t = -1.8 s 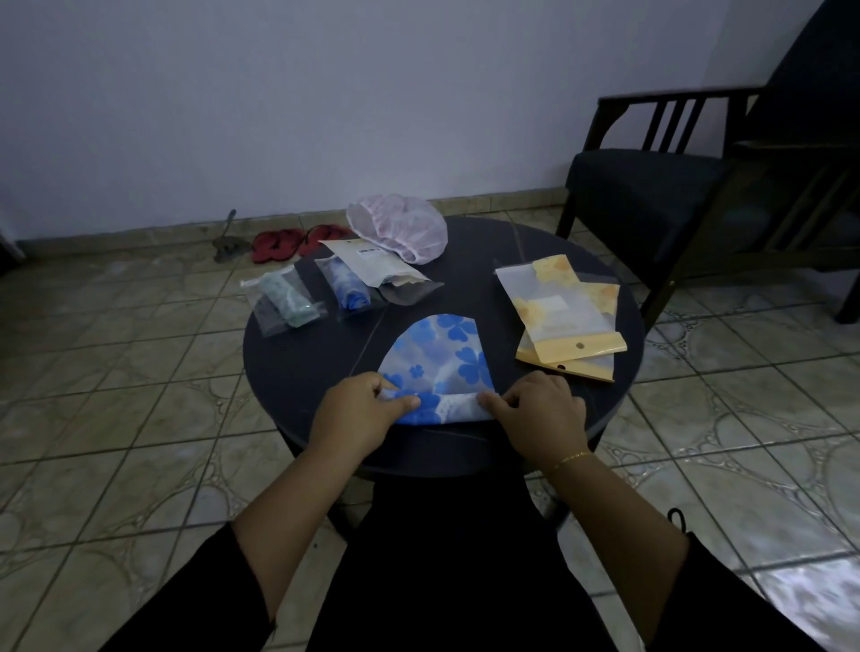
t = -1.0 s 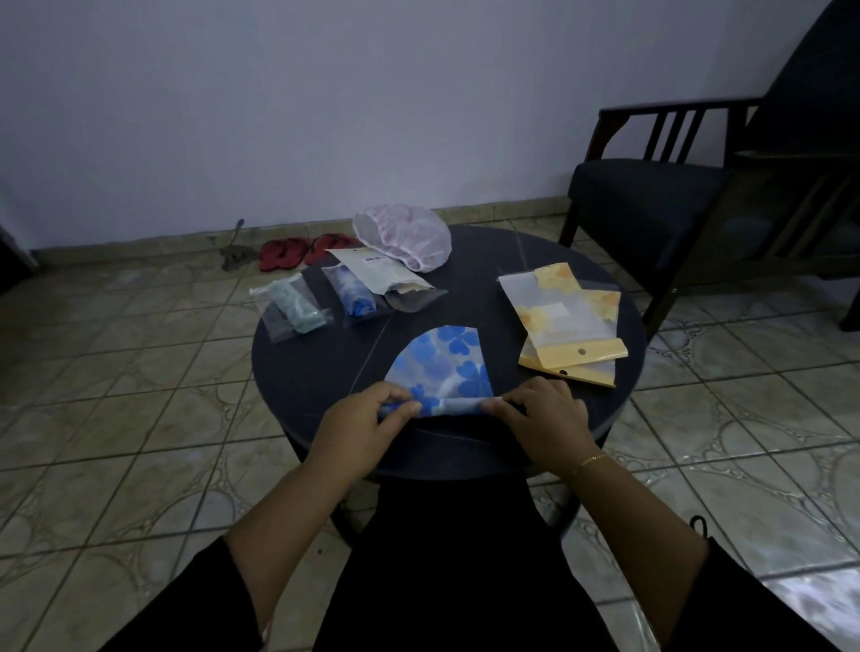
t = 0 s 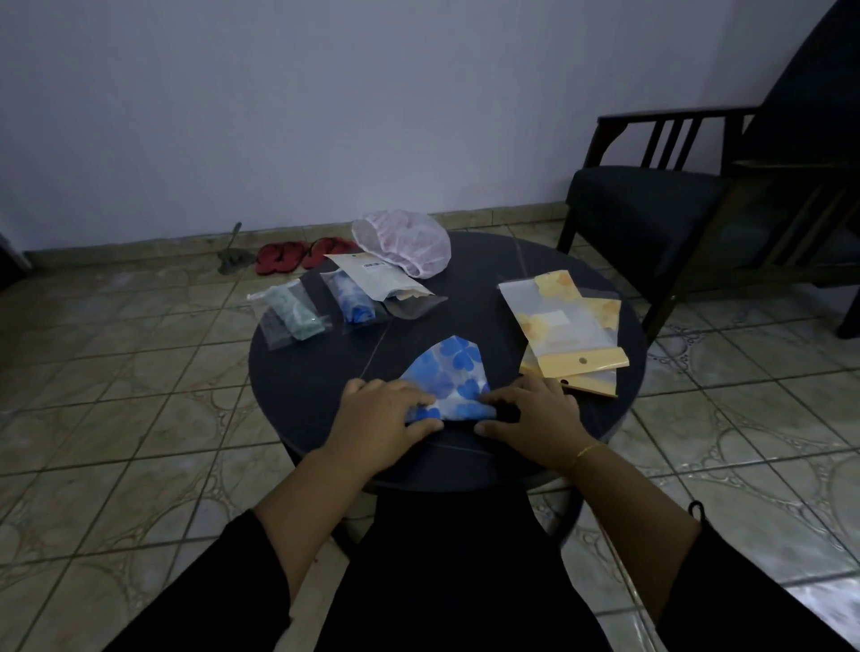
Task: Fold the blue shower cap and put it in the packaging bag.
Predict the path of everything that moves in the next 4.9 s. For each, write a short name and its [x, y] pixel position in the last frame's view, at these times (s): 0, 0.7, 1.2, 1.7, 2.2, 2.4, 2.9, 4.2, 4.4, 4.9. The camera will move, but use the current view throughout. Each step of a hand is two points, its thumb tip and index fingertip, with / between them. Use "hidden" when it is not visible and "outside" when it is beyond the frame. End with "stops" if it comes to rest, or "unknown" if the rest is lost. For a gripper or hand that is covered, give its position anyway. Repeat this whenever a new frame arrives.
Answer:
blue floral shower cap: [446, 382] [452, 394] [449, 401] [445, 399] [425, 404] [426, 404] [426, 412] [550, 314] [556, 319] [498, 351]
packaging bag with yellow header: [560, 324] [560, 324] [560, 324] [560, 324] [560, 324] [560, 324] [560, 324] [493, 371] [442, 372] [412, 385]
left hand: [444, 414]/[436, 394] [443, 392]/[435, 390] [432, 392]/[417, 397] [415, 374]/[406, 352] [410, 376]/[404, 352] [404, 377]/[400, 355] [381, 382]/[366, 362] [488, 384]/[464, 393] [403, 394]/[393, 390] [436, 388]/[402, 320]
right hand: [474, 418]/[478, 393] [477, 389]/[478, 385] [471, 389]/[481, 414] [471, 360]/[487, 363] [427, 371]/[440, 343] [438, 370]/[452, 343] [459, 393]/[456, 369] [572, 335]/[570, 329] [576, 340]/[575, 335] [520, 356]/[516, 350]

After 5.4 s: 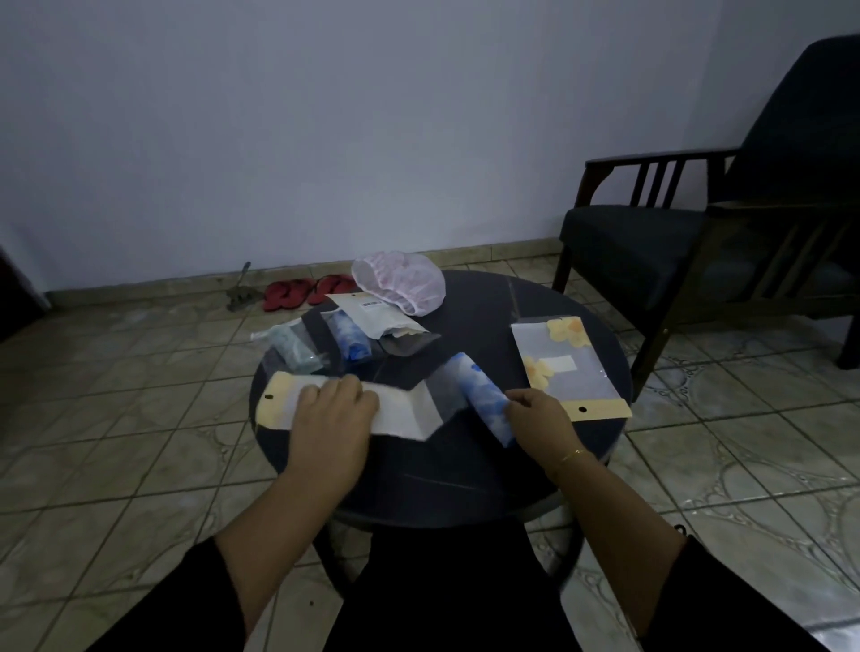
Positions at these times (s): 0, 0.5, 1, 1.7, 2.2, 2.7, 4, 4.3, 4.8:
blue floral shower cap: [484, 397] [488, 389] [480, 415] [477, 425] [460, 435] [450, 433] hidden hidden hidden
packaging bag with yellow header: [356, 407] [353, 435] [350, 434] [343, 429] [345, 428] [357, 422] [361, 435] [371, 425] [350, 322]
left hand: [357, 433]/[368, 414] [436, 387]/[405, 376] [437, 430]/[427, 396] [413, 439]/[403, 383] [416, 429]/[400, 384] [456, 455]/[419, 392] [413, 437]/[412, 398] [423, 451]/[419, 397] [362, 336]/[356, 318]
right hand: [513, 402]/[507, 405] [536, 384]/[522, 372] [522, 400]/[508, 397] [516, 400]/[500, 404] [493, 408]/[476, 411] [460, 416]/[465, 420] [434, 406]/[443, 372] [434, 415]/[433, 391] [400, 338]/[401, 326]

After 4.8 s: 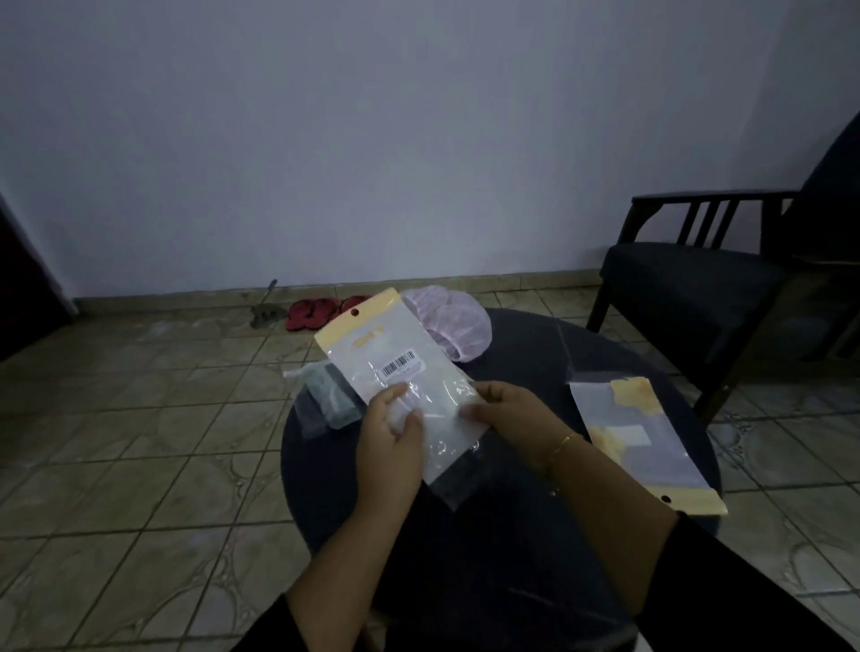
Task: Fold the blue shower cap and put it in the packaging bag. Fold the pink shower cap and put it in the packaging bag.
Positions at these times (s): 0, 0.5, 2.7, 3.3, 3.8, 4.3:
packaging bag with yellow header: [402, 383] [418, 344] [522, 380] stops
pink shower cap: [450, 321] [448, 314] [514, 465] [469, 484] [475, 520] [482, 511]
left hand: [415, 401]/[409, 380] [421, 345]/[411, 333] [510, 452]/[520, 466] [390, 483]/[385, 490] [374, 527]/[383, 450] [399, 468]/[395, 486]
right hand: [458, 404]/[457, 389] [459, 321]/[471, 289] [550, 421]/[539, 445] [576, 469]/[580, 461] [587, 478]/[594, 503] [567, 510]/[578, 484]

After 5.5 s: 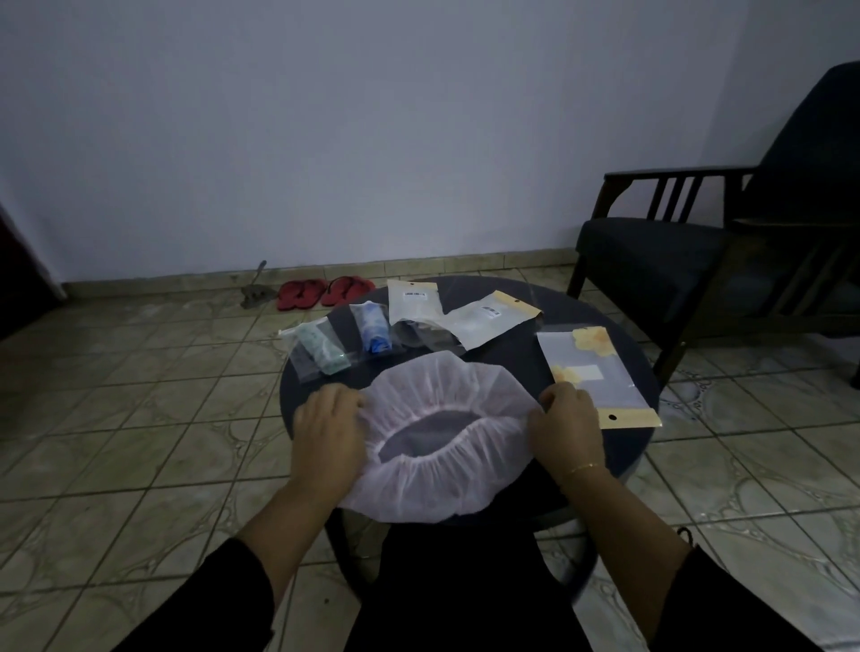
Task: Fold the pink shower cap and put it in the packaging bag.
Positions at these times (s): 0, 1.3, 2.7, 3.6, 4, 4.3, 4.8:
pink shower cap: [441, 436] [472, 462] [468, 500] [453, 472] [449, 467] [460, 461] [446, 467]
left hand: [356, 421]/[366, 408] [463, 462]/[406, 441] [448, 420]/[439, 388] [439, 427]/[418, 398] [436, 422]/[413, 388] [444, 426]/[410, 413] [432, 433]/[413, 402]
right hand: [537, 405]/[537, 397] [500, 427]/[507, 422] [475, 429]/[487, 390] [469, 413]/[472, 375] [469, 430]/[485, 395] [485, 415]/[525, 433] [479, 431]/[491, 396]

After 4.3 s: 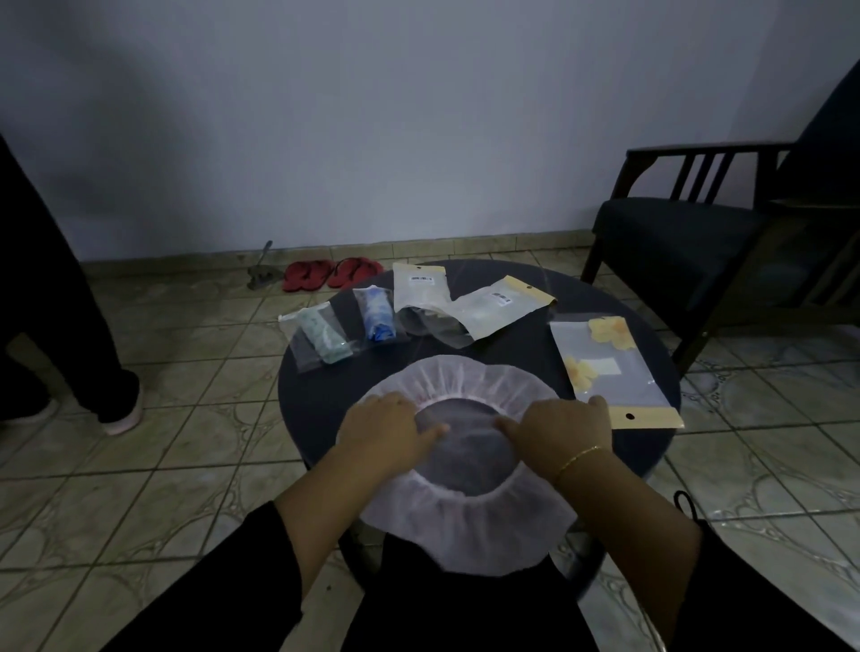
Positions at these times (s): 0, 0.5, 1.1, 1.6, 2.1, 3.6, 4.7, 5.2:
pink shower cap: [465, 460] [449, 465] [445, 474] [455, 456] [462, 455] [461, 429] [445, 434] [459, 428]
left hand: [448, 422]/[413, 407] [435, 432]/[416, 395] [442, 445]/[395, 404] [422, 421]/[415, 401] [353, 494]/[386, 435] [456, 432]/[456, 387] [406, 457]/[385, 400] [463, 460]/[457, 390]
right hand: [492, 412]/[535, 432] [485, 429]/[498, 390] [483, 416]/[494, 383] [497, 437]/[510, 402] [570, 508]/[527, 441] [474, 408]/[471, 374] [500, 441]/[507, 399] [465, 422]/[469, 386]

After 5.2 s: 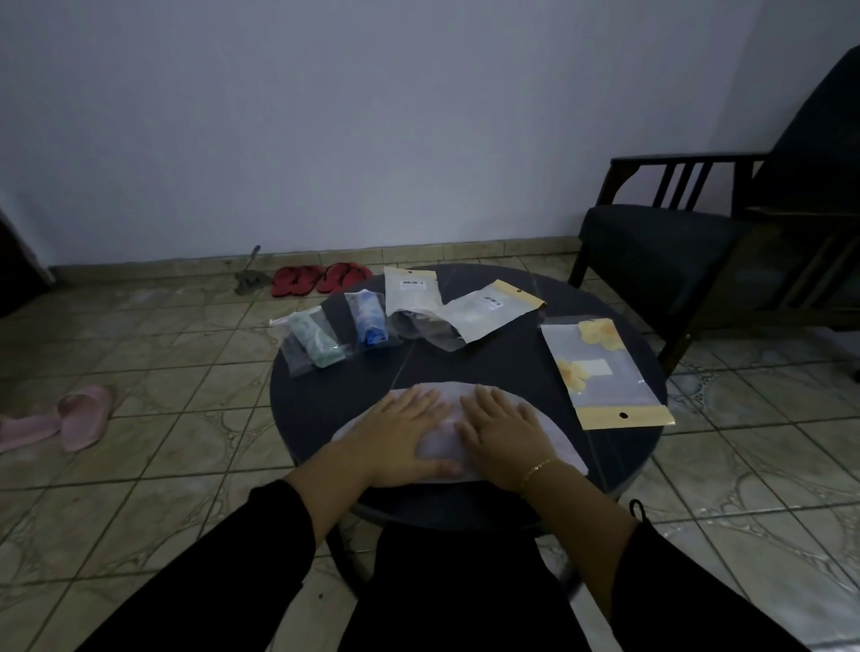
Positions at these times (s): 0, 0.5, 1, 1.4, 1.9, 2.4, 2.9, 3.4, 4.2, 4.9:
pink shower cap: [453, 430] [461, 432] [471, 460] [467, 459] [471, 446] [468, 437] [469, 434] [471, 424] [471, 418] [466, 417]
left hand: [457, 462]/[450, 393] [465, 472]/[450, 400] [451, 433]/[429, 424] [477, 567]/[461, 505] [474, 512]/[458, 516] [474, 485]/[457, 501] [483, 508]/[488, 495] [479, 468]/[483, 470] [475, 456]/[463, 435] [462, 461]/[454, 456]
right hand: [459, 424]/[462, 388] [494, 436]/[507, 397] [516, 505]/[489, 480] [513, 566]/[503, 516] [520, 509]/[513, 496] [514, 470]/[524, 469] [514, 493]/[517, 483] [515, 486]/[513, 470] [512, 450]/[527, 447] [510, 456]/[513, 451]

